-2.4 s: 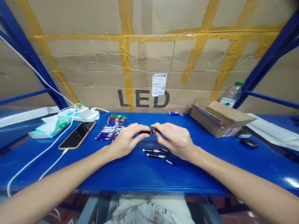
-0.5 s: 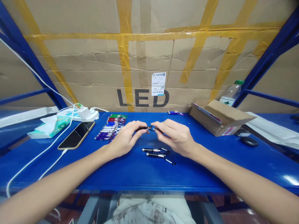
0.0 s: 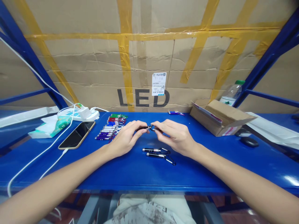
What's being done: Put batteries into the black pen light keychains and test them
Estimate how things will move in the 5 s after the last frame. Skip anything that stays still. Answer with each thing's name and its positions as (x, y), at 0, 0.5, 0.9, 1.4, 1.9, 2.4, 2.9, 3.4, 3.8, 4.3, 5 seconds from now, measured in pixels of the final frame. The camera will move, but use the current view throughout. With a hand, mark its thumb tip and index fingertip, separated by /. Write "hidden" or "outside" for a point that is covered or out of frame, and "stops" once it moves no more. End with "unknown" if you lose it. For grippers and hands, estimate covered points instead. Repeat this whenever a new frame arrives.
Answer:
black pen light keychain: (143, 128) (143, 128) (144, 130) (144, 130) (144, 130) (144, 129) (143, 129) (143, 127) (144, 128) (147, 133) (152, 141)
left hand: (146, 130)/(148, 130) (145, 131)/(148, 130) (145, 132)/(148, 130) (145, 133)/(148, 130) (145, 133)/(148, 130) (145, 132)/(148, 128) (144, 132)/(147, 128) (145, 130)/(147, 127) (146, 130)/(148, 128) (147, 136)/(147, 133) (148, 137)/(146, 140)
right hand: (157, 130)/(149, 127) (159, 131)/(150, 126) (159, 132)/(151, 129) (160, 131)/(152, 130) (160, 131)/(152, 130) (159, 132)/(149, 126) (156, 134)/(151, 125) (158, 130)/(152, 123) (159, 125)/(156, 128) (160, 130)/(165, 135) (161, 135)/(172, 140)

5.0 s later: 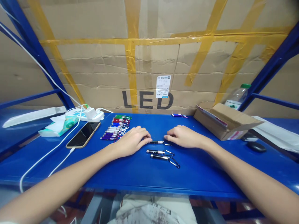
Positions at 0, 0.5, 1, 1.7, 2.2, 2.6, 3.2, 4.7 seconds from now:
black pen light keychain: (156, 142) (154, 143) (157, 135) (162, 133) stops
left hand: (153, 139)/(150, 141) (155, 156)/(154, 143) (155, 142)/(154, 134) (136, 110)/(146, 118) (128, 108)/(145, 113) (129, 108)/(146, 114) (129, 108)/(147, 115) (132, 108)/(149, 116)
right hand: (165, 137)/(175, 143) (158, 143)/(159, 142) (160, 137)/(158, 137) (160, 133)/(160, 135) (160, 139)/(159, 139) (161, 138)/(159, 138) stops

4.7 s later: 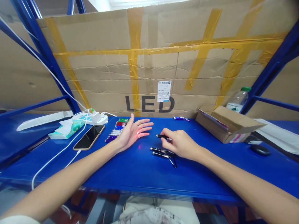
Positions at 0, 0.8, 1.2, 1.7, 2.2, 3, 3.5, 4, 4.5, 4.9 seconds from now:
black pen light keychain: (163, 136) (165, 137) (164, 138) (165, 136) (162, 139) (163, 136) (162, 135) (161, 134) (160, 135) (157, 142)
left hand: (135, 112)/(151, 120) (135, 113)/(151, 120) (135, 113)/(151, 120) (135, 113)/(151, 120) (134, 113)/(151, 119) (133, 112)/(150, 119) (128, 110)/(143, 116) (128, 110)/(144, 116) (130, 110)/(147, 118) (129, 109)/(147, 117)
right hand: (164, 139)/(162, 139) (164, 139)/(163, 140) (163, 139)/(162, 140) (163, 137)/(163, 138) (162, 142)/(159, 142) (162, 139)/(160, 139) (161, 137)/(160, 137) (162, 137)/(157, 134) (161, 140)/(155, 136) (159, 146)/(155, 145)

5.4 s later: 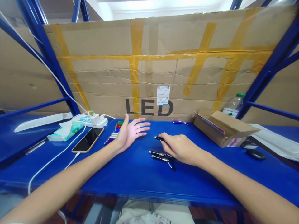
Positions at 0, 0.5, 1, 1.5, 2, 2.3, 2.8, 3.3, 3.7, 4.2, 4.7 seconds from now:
black pen light keychain: (161, 139) (157, 144) (160, 134) (160, 136) (160, 139) (159, 141) (161, 139) (158, 142) (158, 142) (156, 143) (158, 141)
right hand: (163, 142)/(160, 141) (160, 147)/(160, 147) (164, 137)/(163, 138) (164, 139)/(162, 140) (162, 142)/(160, 142) (161, 143)/(159, 143) (162, 143)/(158, 141) (159, 145)/(155, 143) (158, 146)/(154, 144) (158, 148)/(154, 146) (160, 145)/(156, 144)

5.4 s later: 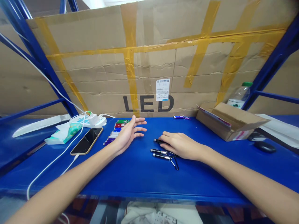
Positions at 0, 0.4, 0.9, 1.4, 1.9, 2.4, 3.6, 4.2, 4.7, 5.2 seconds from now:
black pen light keychain: (159, 152) (159, 152) (158, 148) (163, 131) (161, 135) (161, 137) (159, 141) (157, 147) (161, 137) (162, 142)
black pen light keychain: (162, 156) (162, 156) (164, 163) stops
right hand: (161, 145)/(160, 143) (160, 144)/(158, 142) (158, 150)/(159, 150) (162, 135)/(158, 133) (161, 138)/(159, 138) (161, 141)/(160, 141) (159, 143)/(159, 143) (157, 148)/(159, 150) (160, 141)/(161, 142) (161, 143)/(163, 147)

